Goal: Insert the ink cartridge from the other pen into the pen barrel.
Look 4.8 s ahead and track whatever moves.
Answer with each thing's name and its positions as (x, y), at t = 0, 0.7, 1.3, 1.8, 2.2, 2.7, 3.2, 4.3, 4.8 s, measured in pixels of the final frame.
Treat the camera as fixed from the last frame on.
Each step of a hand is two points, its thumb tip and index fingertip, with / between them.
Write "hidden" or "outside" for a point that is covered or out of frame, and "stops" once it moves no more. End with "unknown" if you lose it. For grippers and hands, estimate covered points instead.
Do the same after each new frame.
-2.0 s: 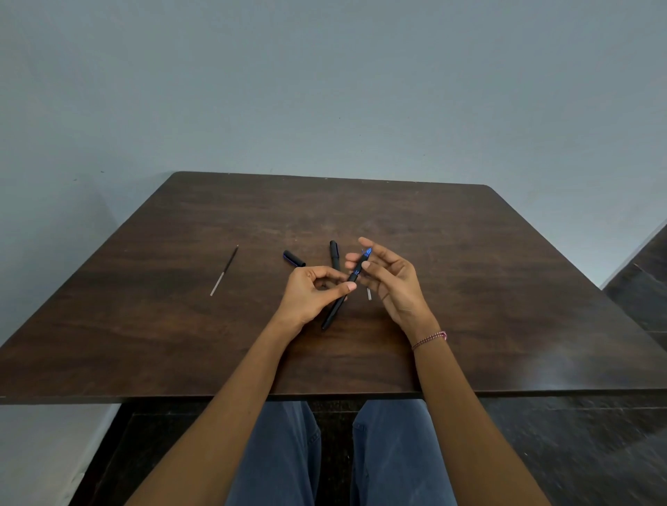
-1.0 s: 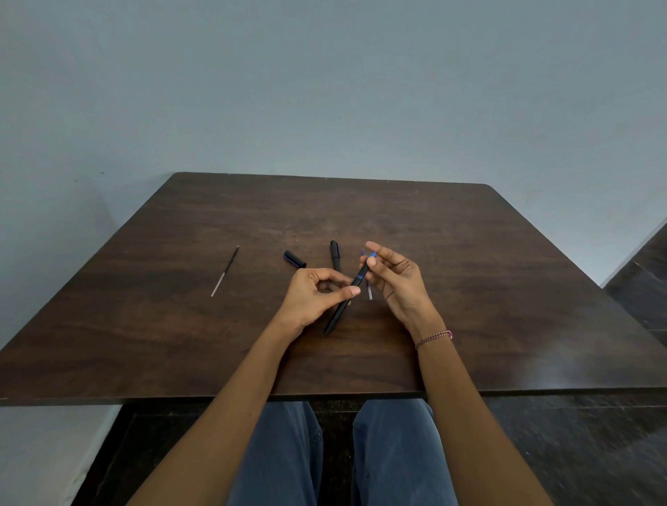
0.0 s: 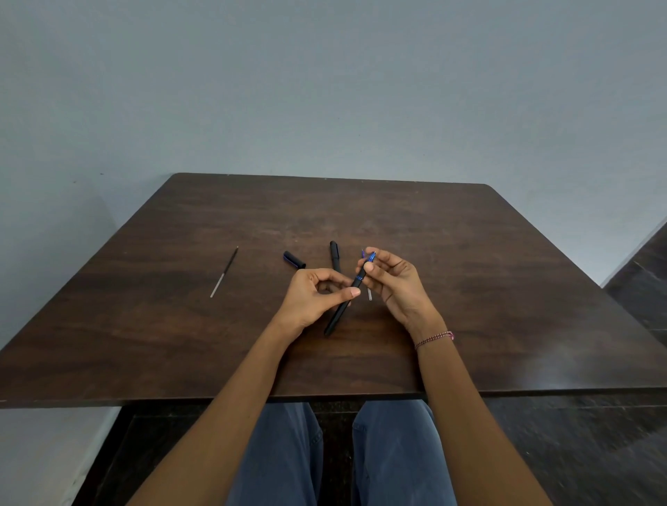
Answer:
black pen with blue tip: (349, 295) (348, 294) (348, 295) (347, 292) (348, 292) (348, 293) (349, 294) (302, 258) (304, 258)
black pen cap with blue clip: (294, 260) (294, 260) (294, 260) (294, 260) (294, 260) (294, 260) (294, 260) hidden (290, 243)
left hand: (359, 292)/(353, 285) (357, 290)/(354, 282) (358, 291)/(353, 284) (357, 288)/(353, 280) (358, 287)/(354, 281) (357, 288)/(354, 280) (359, 290)/(355, 283) (301, 250)/(300, 252) (307, 249)/(304, 251)
right hand: (365, 268)/(362, 253) (366, 267)/(356, 246) (365, 262)/(362, 246) (364, 266)/(360, 243) (368, 255)/(357, 240) (364, 263)/(354, 244) (364, 267)/(361, 252) (302, 251)/(299, 250) (302, 249)/(298, 240)

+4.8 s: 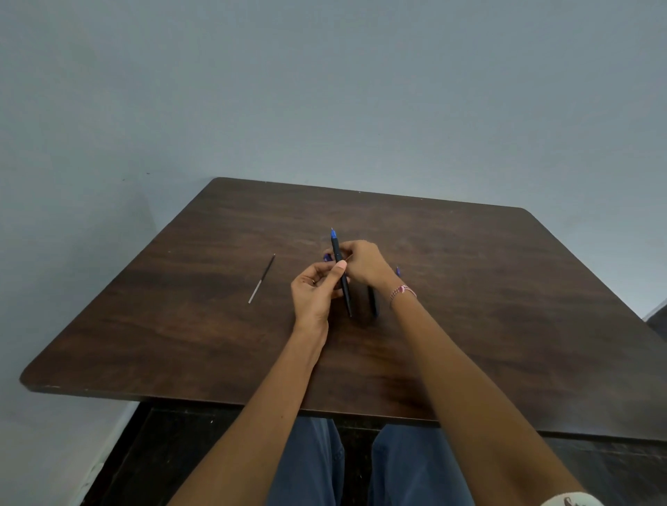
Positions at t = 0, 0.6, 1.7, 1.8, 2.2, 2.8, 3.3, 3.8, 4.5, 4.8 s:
black pen with blue tip: (342, 273) (371, 296) (373, 308) (374, 307) (372, 301) (368, 299) (393, 277) (395, 277) stops
black pen cap with blue clip: (328, 257) (411, 259) (410, 256) (410, 256) (397, 259) (388, 260) (423, 252) (424, 250) (428, 253) (422, 252)
left hand: (346, 264)/(343, 267) (378, 289)/(377, 290) (380, 299)/(384, 301) (379, 299)/(384, 300) (374, 291)/(383, 296) (371, 287)/(379, 291) (376, 295)/(381, 281) (381, 307)/(383, 285) (389, 308)/(388, 288) (389, 311)/(386, 290)
right hand: (338, 263)/(333, 253) (406, 257)/(413, 246) (409, 255)/(416, 245) (407, 255)/(414, 244) (393, 260)/(397, 246) (372, 279)/(385, 247) (402, 259)/(424, 243) (403, 258)/(426, 241) (405, 260)/(429, 245) (401, 261)/(424, 245)

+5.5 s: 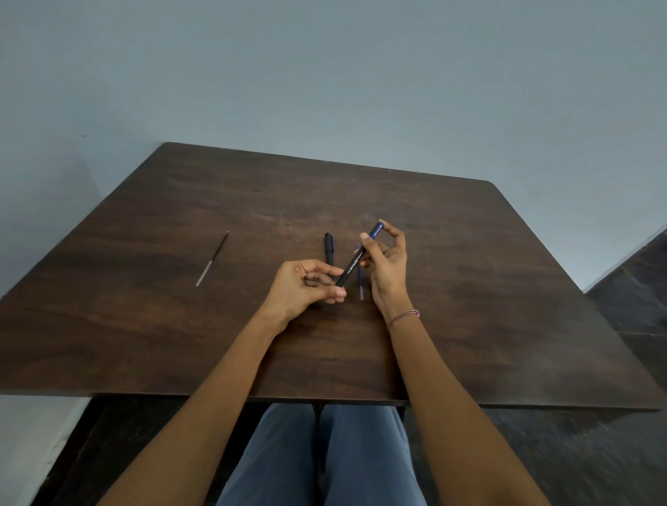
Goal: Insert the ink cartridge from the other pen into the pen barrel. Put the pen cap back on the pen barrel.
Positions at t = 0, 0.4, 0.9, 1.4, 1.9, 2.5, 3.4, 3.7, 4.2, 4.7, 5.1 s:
black pen with blue tip: (355, 260) (368, 261) (433, 270) (466, 276) (461, 279) stops
black pen cap with blue clip: (375, 231) (386, 230) (437, 242) (455, 255) (446, 255) stops
black pen barrel: (329, 259) (329, 259) (329, 259) (329, 259) (329, 259) (329, 259) (337, 258) (340, 250) (335, 270) (323, 275) (313, 276)
black pen cap with blue clip: (328, 243) (328, 243) (328, 243) (328, 243) (328, 243) (328, 243) (336, 229) (345, 214) (339, 228) (319, 230) (313, 225)
left hand: (345, 294)/(342, 273) (356, 297)/(354, 273) (433, 311)/(428, 286) (477, 314)/(469, 305) (464, 311)/(459, 304) (366, 294)/(351, 265) (342, 296)/(334, 262) (342, 290)/(336, 257) (320, 238)/(325, 227) (317, 226)/(332, 226) (314, 222)/(325, 225)
right hand: (361, 237)/(379, 223) (375, 235)/(385, 226) (431, 243)/(432, 239) (447, 258)/(447, 250) (439, 253)/(441, 249) (397, 208)/(393, 209) (336, 227)/(336, 210) (341, 231)/(339, 225) (335, 249)/(325, 251) (321, 270)/(308, 278) (310, 268)/(297, 269)

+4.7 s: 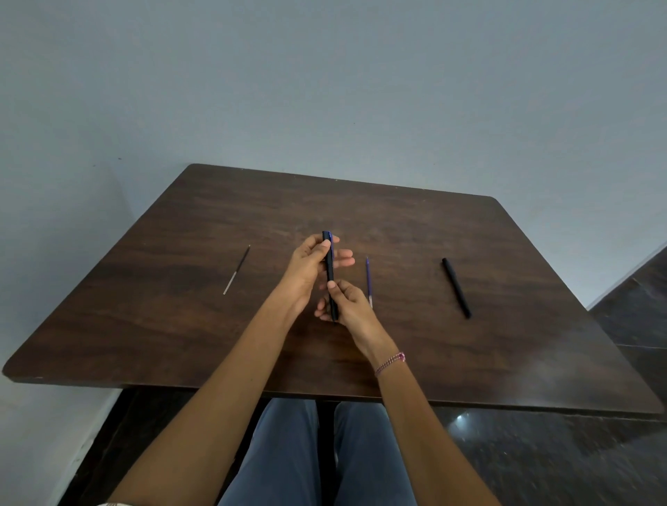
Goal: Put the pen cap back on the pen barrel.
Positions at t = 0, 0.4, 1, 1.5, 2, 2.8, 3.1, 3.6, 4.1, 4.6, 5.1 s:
black pen barrel: (331, 286) (323, 287) (322, 284) (334, 286) (336, 285) (338, 294) stops
black pen cap with blue clip: (327, 245) (323, 241) (312, 233) (314, 251) (313, 266) hidden hidden hidden hidden hidden hidden
blue and black pen grip section: hidden hidden (316, 253) (324, 260) (330, 257) (344, 254) (340, 254) (344, 255) stops
left hand: (326, 241)/(339, 242) (323, 238)/(333, 241) (313, 230)/(320, 227) (317, 249)/(310, 247) (317, 248)/(303, 247) (344, 254)/(355, 245) (347, 256)/(344, 245) (344, 253)/(357, 243) (350, 252)/(360, 241) (348, 260)/(354, 247) (339, 251)/(356, 244)
right hand: (329, 281)/(318, 289) (319, 280)/(308, 280) (320, 288)/(311, 298) (332, 289)/(333, 287) stops

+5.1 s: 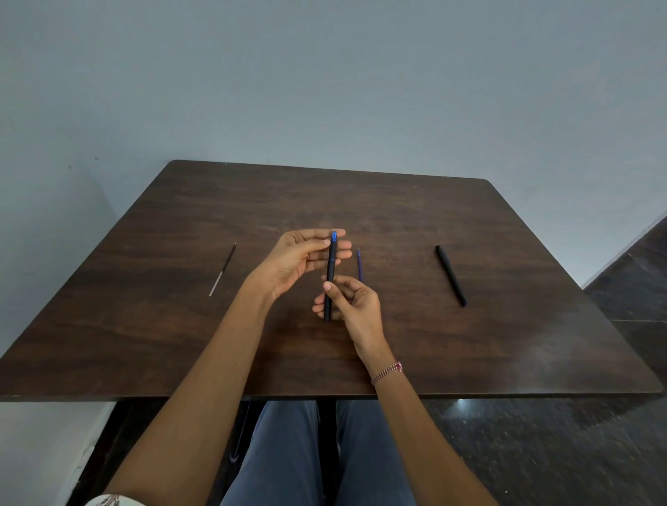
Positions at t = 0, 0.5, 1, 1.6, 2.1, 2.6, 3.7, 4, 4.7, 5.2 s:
black pen barrel: (329, 290) (325, 293) (318, 298) (314, 302) (317, 303) (314, 305) (313, 304) (313, 306) (317, 305) (313, 310)
blue and black pen grip section: (333, 245) (326, 246) (317, 253) (311, 258) (316, 257) (312, 258) (309, 255) (311, 257) (315, 257) (305, 254)
left hand: (327, 242)/(345, 234) (331, 245)/(331, 235) (311, 256)/(321, 245) (312, 259)/(322, 251) (304, 254)/(325, 246) (316, 259)/(323, 242) (308, 250)/(319, 241) (311, 251)/(318, 240) (310, 251)/(321, 237) (311, 253)/(304, 237)
right hand: (325, 285)/(323, 278) (320, 287)/(320, 281) (313, 295)/(313, 288) (308, 298)/(310, 292) (310, 299)/(313, 293) (306, 301)/(310, 292) (305, 299)/(312, 271) (305, 300)/(312, 272) (308, 299)/(315, 272) (305, 304)/(310, 278)

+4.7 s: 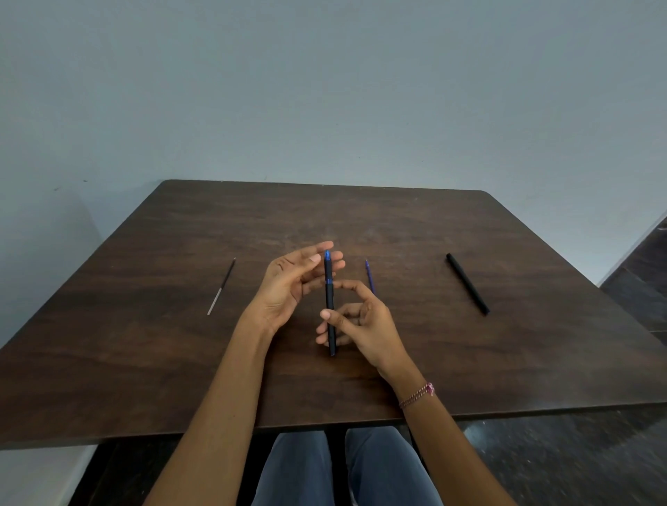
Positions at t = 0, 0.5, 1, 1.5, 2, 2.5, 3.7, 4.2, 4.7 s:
black pen barrel: (331, 319) (327, 326) (327, 332) (322, 335) (341, 311) (347, 302) (331, 320) (322, 332) (320, 341)
blue and black pen grip section: (328, 266) (317, 263) (304, 252) (281, 246) (322, 268) (327, 288) (316, 291) stops
blue ink cartridge: hidden (321, 285) (315, 284) (310, 282) (345, 257) (348, 249) (328, 263) (304, 262) (295, 263)
left hand: (321, 260)/(332, 246) (323, 263)/(315, 246) (306, 248)/(295, 235) (282, 240)/(271, 231) (325, 274)/(323, 261) (326, 290)/(333, 275) (328, 265)/(327, 256) (298, 250)/(296, 243) (288, 246)/(284, 239)
right hand: (322, 313)/(328, 284) (318, 319)/(323, 290) (314, 324)/(321, 299) (310, 327)/(316, 301) (332, 301)/(345, 275) (338, 298)/(347, 276) (321, 311)/(329, 300) (310, 326)/(317, 311) (309, 333)/(313, 318)

